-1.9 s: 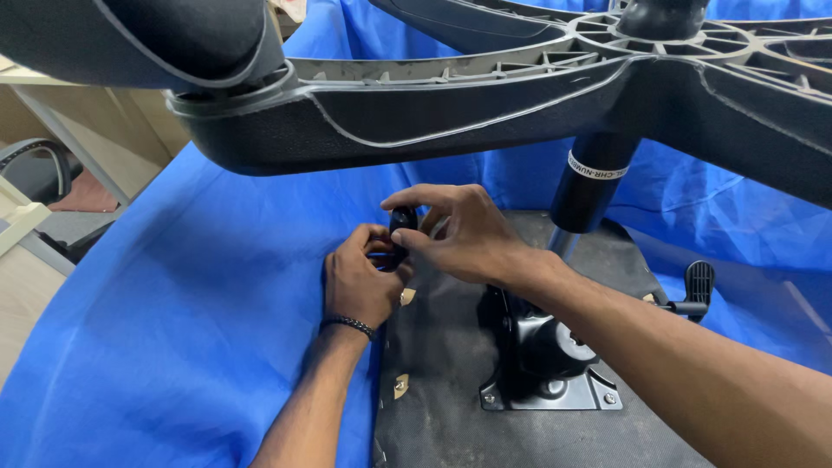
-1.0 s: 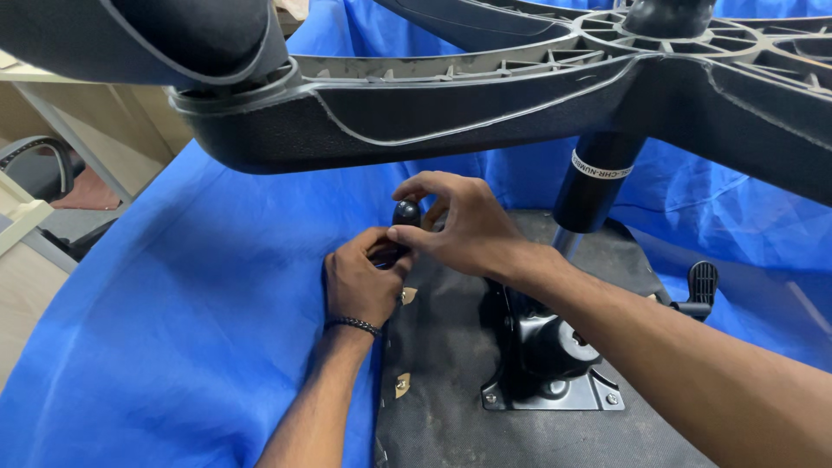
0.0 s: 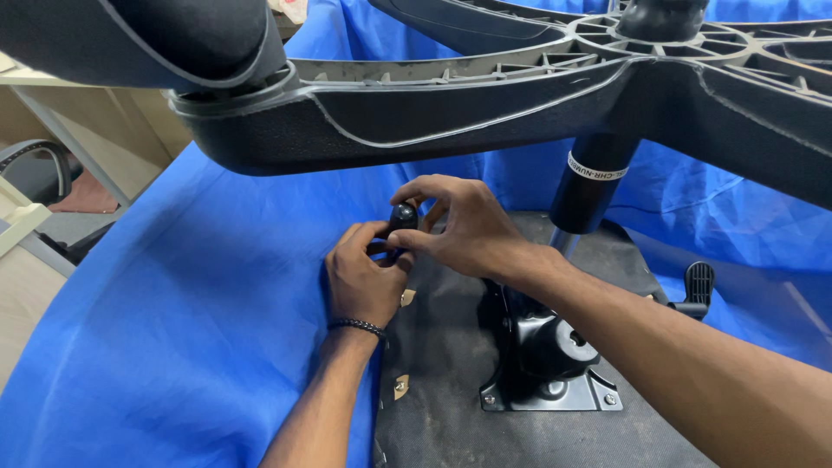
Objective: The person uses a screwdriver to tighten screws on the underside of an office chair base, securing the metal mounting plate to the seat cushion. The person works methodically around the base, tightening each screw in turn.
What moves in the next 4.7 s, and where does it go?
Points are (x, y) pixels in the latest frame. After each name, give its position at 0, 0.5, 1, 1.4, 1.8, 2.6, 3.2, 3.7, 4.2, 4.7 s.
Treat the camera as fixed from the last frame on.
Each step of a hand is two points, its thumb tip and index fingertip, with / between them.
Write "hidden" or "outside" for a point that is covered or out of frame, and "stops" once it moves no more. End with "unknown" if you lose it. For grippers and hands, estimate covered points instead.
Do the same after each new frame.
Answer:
left hand: (410, 250)/(396, 226) (412, 248)/(400, 222) (410, 246)/(390, 219) (410, 245)/(398, 211) (415, 241)/(394, 211) (419, 233)/(392, 215) (414, 240)/(394, 212) (416, 239)/(397, 212) stops

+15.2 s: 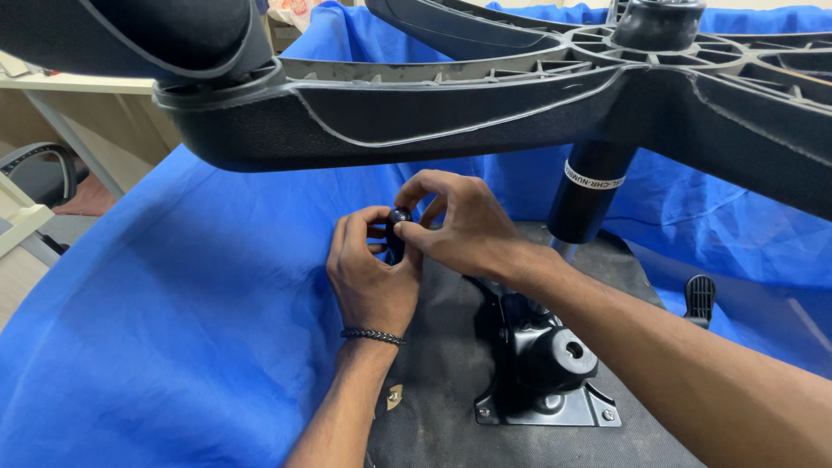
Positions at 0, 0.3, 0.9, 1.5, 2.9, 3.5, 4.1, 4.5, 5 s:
right hand: (395, 228)/(401, 204) (395, 234)/(411, 213) (395, 229)/(397, 211) (392, 232)/(406, 213) (395, 234)/(414, 216) (395, 230)/(402, 205) (394, 231)/(416, 215) stops

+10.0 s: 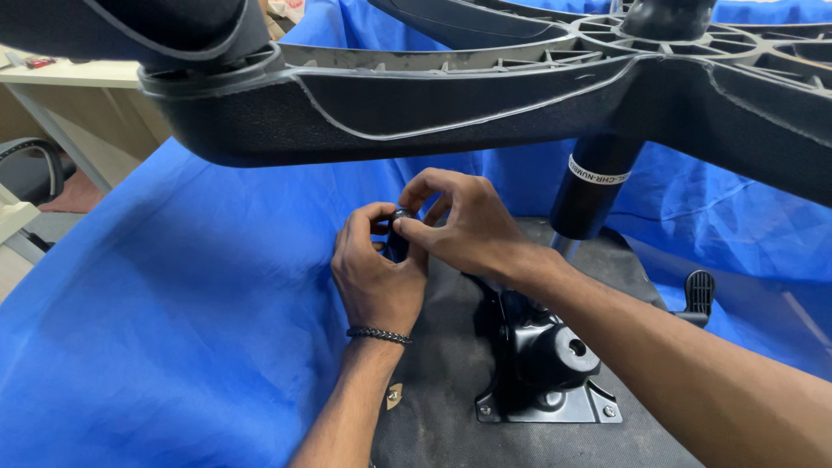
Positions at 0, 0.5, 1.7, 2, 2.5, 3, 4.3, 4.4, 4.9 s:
left hand: (419, 225)/(393, 209) (425, 228)/(384, 196) (409, 233)/(390, 208) (406, 234)/(389, 204) (408, 235)/(392, 203) (411, 242)/(391, 217) (417, 252)/(379, 210) (414, 246)/(370, 208) (408, 252)/(389, 220)
right hand: (396, 225)/(406, 208) (398, 224)/(409, 208) (389, 228)/(414, 218) (397, 224)/(401, 203) (396, 228)/(399, 204) (392, 233)/(410, 218) (390, 233)/(401, 213) (396, 239)/(382, 213) (401, 247)/(400, 219)

